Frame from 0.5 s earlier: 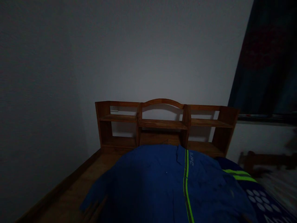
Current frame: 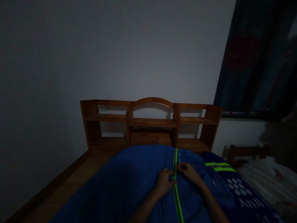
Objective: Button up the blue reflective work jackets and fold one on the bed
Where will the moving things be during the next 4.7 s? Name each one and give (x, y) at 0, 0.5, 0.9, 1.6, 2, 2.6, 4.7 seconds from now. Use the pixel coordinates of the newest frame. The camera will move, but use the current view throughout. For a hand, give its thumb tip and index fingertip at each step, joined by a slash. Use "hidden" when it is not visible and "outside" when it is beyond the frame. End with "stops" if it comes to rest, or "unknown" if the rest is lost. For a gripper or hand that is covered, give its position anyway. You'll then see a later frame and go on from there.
left hand: (178, 184)/(176, 176) (176, 183)/(174, 177) (176, 177)/(175, 176) (175, 176)/(175, 174) (175, 176)/(174, 174) (174, 172)/(173, 170) (157, 181)/(157, 177)
right hand: (179, 168)/(177, 170) (182, 181)/(181, 179) (179, 175)/(178, 175) (179, 174)/(178, 175) (180, 172)/(179, 174) (178, 174)/(177, 173) unknown

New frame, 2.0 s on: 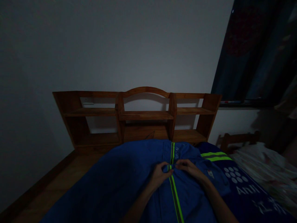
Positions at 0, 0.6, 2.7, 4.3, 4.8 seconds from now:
left hand: (172, 170)/(171, 168) (170, 166)/(170, 165) (153, 177)/(153, 172) stops

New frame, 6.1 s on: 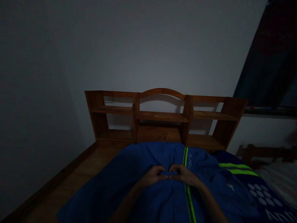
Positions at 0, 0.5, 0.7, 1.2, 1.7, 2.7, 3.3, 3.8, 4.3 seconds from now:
blue work jacket with reflective stripe: (165, 185) (165, 191) (166, 194) (166, 196) (165, 193) (170, 188) (169, 190) stops
left hand: (167, 177)/(168, 173) (166, 180)/(167, 174) (165, 177)/(166, 173) (167, 179)/(166, 171) (166, 174)/(167, 170) (165, 170)/(163, 167) stops
right hand: (171, 177)/(170, 172) (170, 180)/(169, 176) (170, 179)/(169, 176) (171, 175)/(169, 176) (170, 175)/(167, 169) (184, 160)/(183, 155) (170, 170)/(169, 166) stops

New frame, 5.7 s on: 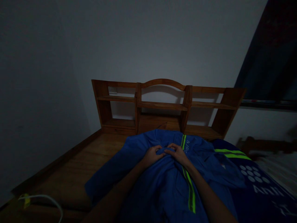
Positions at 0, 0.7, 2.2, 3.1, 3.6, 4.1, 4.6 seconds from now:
blue work jacket with reflective stripe: (166, 168) (172, 165) (169, 166) stops
left hand: (166, 154)/(165, 151) (162, 150)/(161, 144) (164, 147)/(164, 147) stops
right hand: (166, 150)/(168, 149) (182, 143)/(181, 140) (168, 147)/(168, 148) stops

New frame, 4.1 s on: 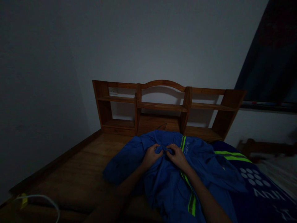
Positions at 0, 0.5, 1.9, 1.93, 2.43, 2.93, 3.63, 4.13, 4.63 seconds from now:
right hand: (168, 151)/(166, 150) (167, 150)/(166, 148) (165, 151)/(164, 143) (165, 151)/(164, 143) (167, 149)/(166, 149) stops

